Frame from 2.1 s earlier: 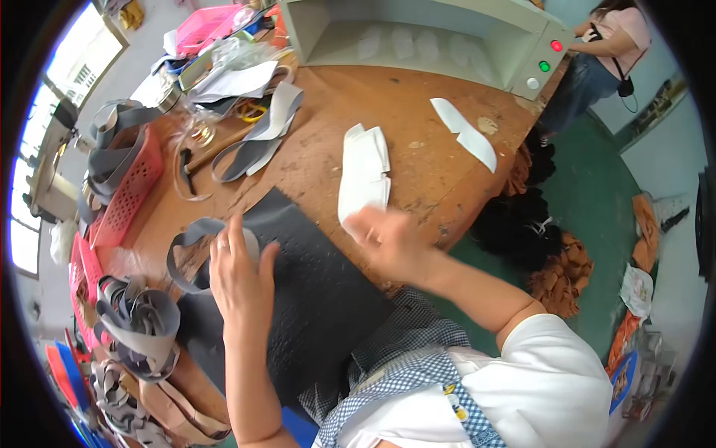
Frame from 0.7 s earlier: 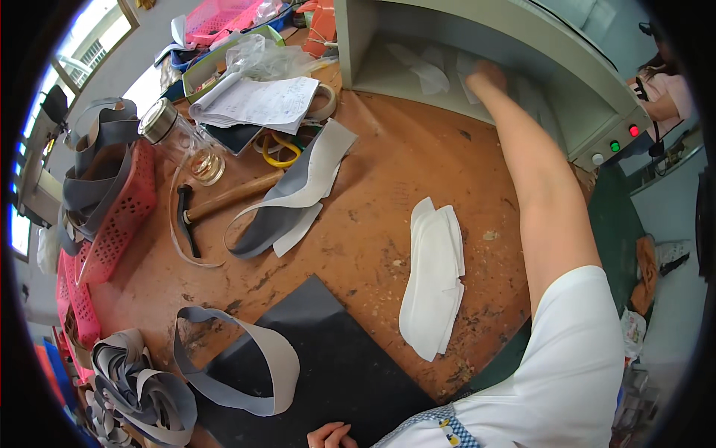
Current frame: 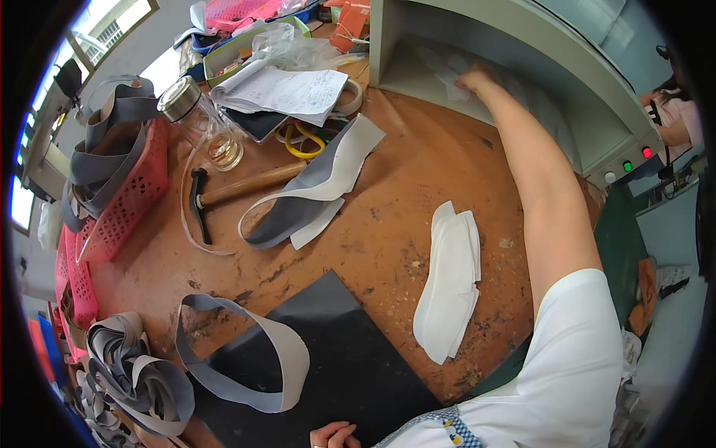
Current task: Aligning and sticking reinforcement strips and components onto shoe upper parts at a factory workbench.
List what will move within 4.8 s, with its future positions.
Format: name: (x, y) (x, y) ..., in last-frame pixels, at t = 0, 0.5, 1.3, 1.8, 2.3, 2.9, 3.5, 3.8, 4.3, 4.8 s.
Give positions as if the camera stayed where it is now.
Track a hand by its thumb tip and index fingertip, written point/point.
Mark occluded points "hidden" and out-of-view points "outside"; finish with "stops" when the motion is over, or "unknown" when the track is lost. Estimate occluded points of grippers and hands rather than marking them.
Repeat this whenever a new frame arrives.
white reinforcement piece: (446, 71) (427, 54) (401, 68) stops
white reinforcement piece: (459, 91) (459, 91) (459, 91) (459, 91) (451, 104) (442, 121) (329, 438) (335, 434) (359, 420) (336, 422)
grey shoe upper loop: (246, 353) (246, 353) (246, 353) (246, 353) (246, 353) (246, 353) (246, 353) (246, 353) (244, 356) (262, 402)
left hand: (342, 433)/(350, 425) (339, 434)/(349, 426) (341, 433)/(351, 425) (344, 433)/(352, 426) (364, 432)/(365, 422) (352, 421)/(350, 414) (309, 447)/(299, 435) outside (281, 388)/(271, 380) (300, 429)/(312, 411)
right hand: (452, 82)/(463, 75) (429, 54)/(434, 50) (449, 87)/(451, 79) (462, 78)/(465, 78) (469, 72)/(471, 76) (451, 96)/(450, 80) outside (365, 421)/(337, 414) (363, 428)/(349, 404) (336, 431)/(325, 407)

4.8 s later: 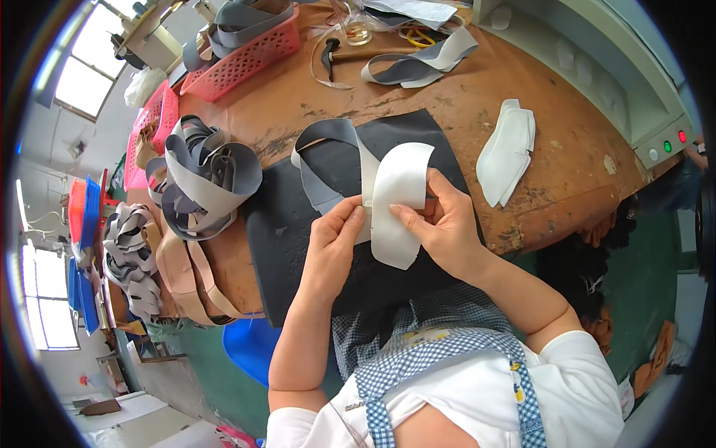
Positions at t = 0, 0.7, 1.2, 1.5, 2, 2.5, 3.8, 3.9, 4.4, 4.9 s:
white reinforcement piece: (398, 205) (387, 211) (377, 211) (374, 210) (374, 216) (364, 230) (345, 193) (358, 199) (370, 232) (368, 228)
grey shoe upper loop: (338, 177) (334, 174) (337, 173) (335, 172) (332, 182) (328, 188) (350, 160) (356, 160) (370, 175) (366, 181)
left hand: (362, 207)/(377, 202) (370, 219)/(372, 209) (357, 231)/(355, 215) (354, 231)/(355, 214) (370, 240)/(366, 221) (367, 246)/(360, 222) (354, 237)/(324, 232) (369, 235)/(344, 233) (364, 236)/(338, 234) (358, 218)/(359, 215)
right hand: (397, 209)/(398, 181) (384, 213)/(388, 188) (379, 207)/(381, 196) (374, 210)/(377, 200) (376, 192)/(379, 162) (360, 209)/(363, 175) (369, 229)/(361, 186) (373, 233)/(369, 194) (385, 197)/(376, 203) (388, 211)/(375, 210)

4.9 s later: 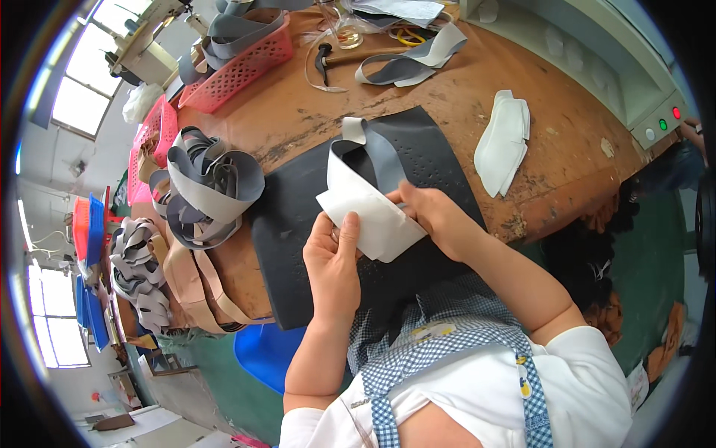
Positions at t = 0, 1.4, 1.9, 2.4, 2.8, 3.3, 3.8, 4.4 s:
white reinforcement piece: (369, 224) (401, 236) (376, 235) (363, 210) (357, 206) (346, 199) (339, 196) (355, 203)
grey shoe upper loop: (365, 179) (387, 185) (354, 197) (339, 194) (339, 190) (329, 187) (321, 171) (344, 175)
left hand: (359, 216)/(360, 213) (416, 229)/(391, 198) (371, 213)/(377, 211) (322, 183)/(353, 187) (303, 182)/(327, 182) (366, 221)/(371, 209) (329, 222)/(325, 199) (356, 234)/(351, 216)
right hand: (388, 207)/(376, 208) (408, 265)/(395, 239) (403, 244)/(405, 239) (387, 203)/(398, 208) (364, 198)/(389, 212) (365, 165)/(382, 192) (355, 178)/(356, 197) (357, 179)/(371, 200)

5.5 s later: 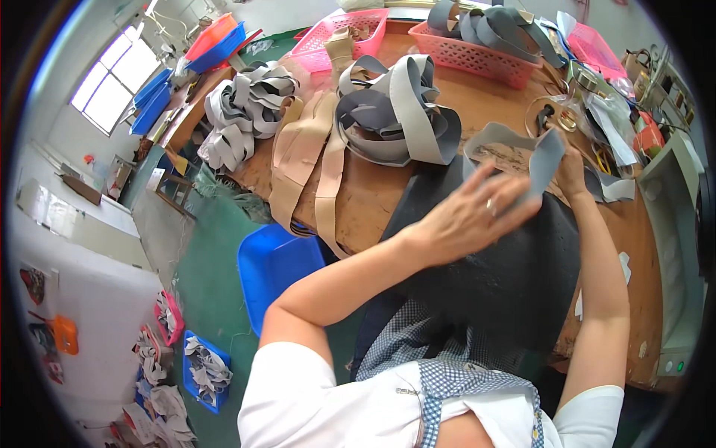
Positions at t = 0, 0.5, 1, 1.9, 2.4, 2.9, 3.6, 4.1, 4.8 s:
grey shoe upper loop: (515, 168) (501, 186) (501, 186) (536, 201) (519, 255) (518, 258) stops
tan lining piece: (330, 185) (332, 190) (456, 273) (509, 291) (511, 229) stops
left hand: (491, 227)/(524, 186) (340, 205)/(333, 205) (441, 303)/(438, 294) (506, 225)/(519, 212) (487, 283)/(493, 272) (497, 281)/(502, 260) (496, 278)/(498, 261) (494, 278)/(499, 260) (482, 282)/(485, 274)
right hand: (556, 151)/(553, 128) (538, 220)/(532, 208) (489, 276)/(471, 283) (521, 259)/(511, 251) (518, 277)/(506, 260) (518, 287)/(511, 271) (517, 287)/(509, 267) (517, 284)/(508, 269) (537, 287)/(527, 252)

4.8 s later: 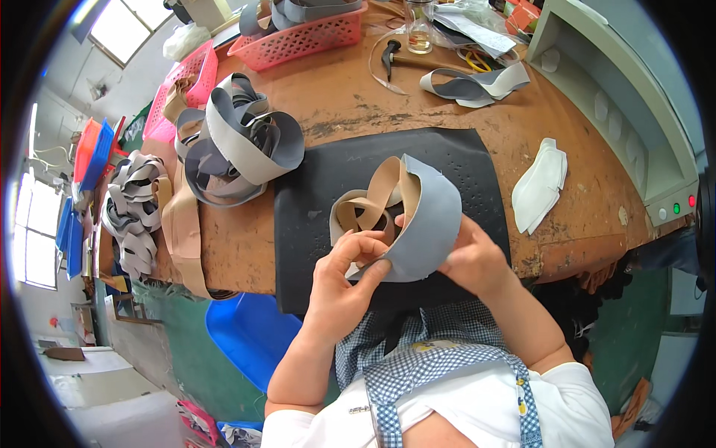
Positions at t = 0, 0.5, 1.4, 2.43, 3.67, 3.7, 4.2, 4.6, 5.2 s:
grey shoe upper loop: (416, 221) (414, 227) (409, 237) (410, 243) (373, 206) (375, 204) (396, 205) (395, 205) (399, 217)
tan lining piece: (378, 199) (384, 202) (387, 210) (386, 221) (390, 195) (392, 193) (423, 201) (425, 201) (414, 221)
left hand: (384, 265)/(382, 256) (380, 268)/(379, 257) (388, 276)/(387, 255) (399, 279)/(396, 266) (386, 280)/(392, 268) (391, 277)/(396, 265) (374, 238)/(382, 216) (361, 224)/(373, 193) (375, 235)/(406, 239)
right hand: (445, 242)/(421, 206) (430, 224)/(427, 201) (433, 218)/(425, 202) (431, 210)/(423, 197) (401, 285)/(373, 246) (402, 280)/(377, 240) (428, 272)/(428, 252) (425, 285)/(439, 266) (420, 302)/(424, 273)

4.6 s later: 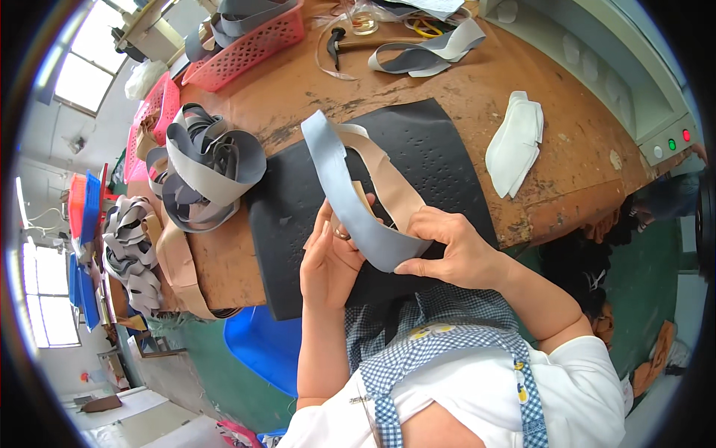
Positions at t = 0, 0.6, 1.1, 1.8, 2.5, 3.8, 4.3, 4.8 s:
grey shoe upper loop: (352, 199) (360, 211) (355, 213) (337, 236) (319, 213) (300, 231) stops
tan lining piece: (386, 188) (379, 210) (381, 214) (365, 207) (327, 185) (332, 210) stops
left hand: (325, 225)/(336, 190) (347, 231)/(380, 229) (330, 245)/(353, 241) (339, 263)/(348, 223) (332, 245)/(334, 221) (323, 257)/(330, 232) (333, 261)/(324, 242) (332, 248)/(326, 236)
right hand: (402, 274)/(414, 251) (397, 293)/(396, 262) (400, 294)/(400, 269) (376, 248)/(381, 225) (317, 210)/(330, 206) (359, 273)/(363, 260) stops

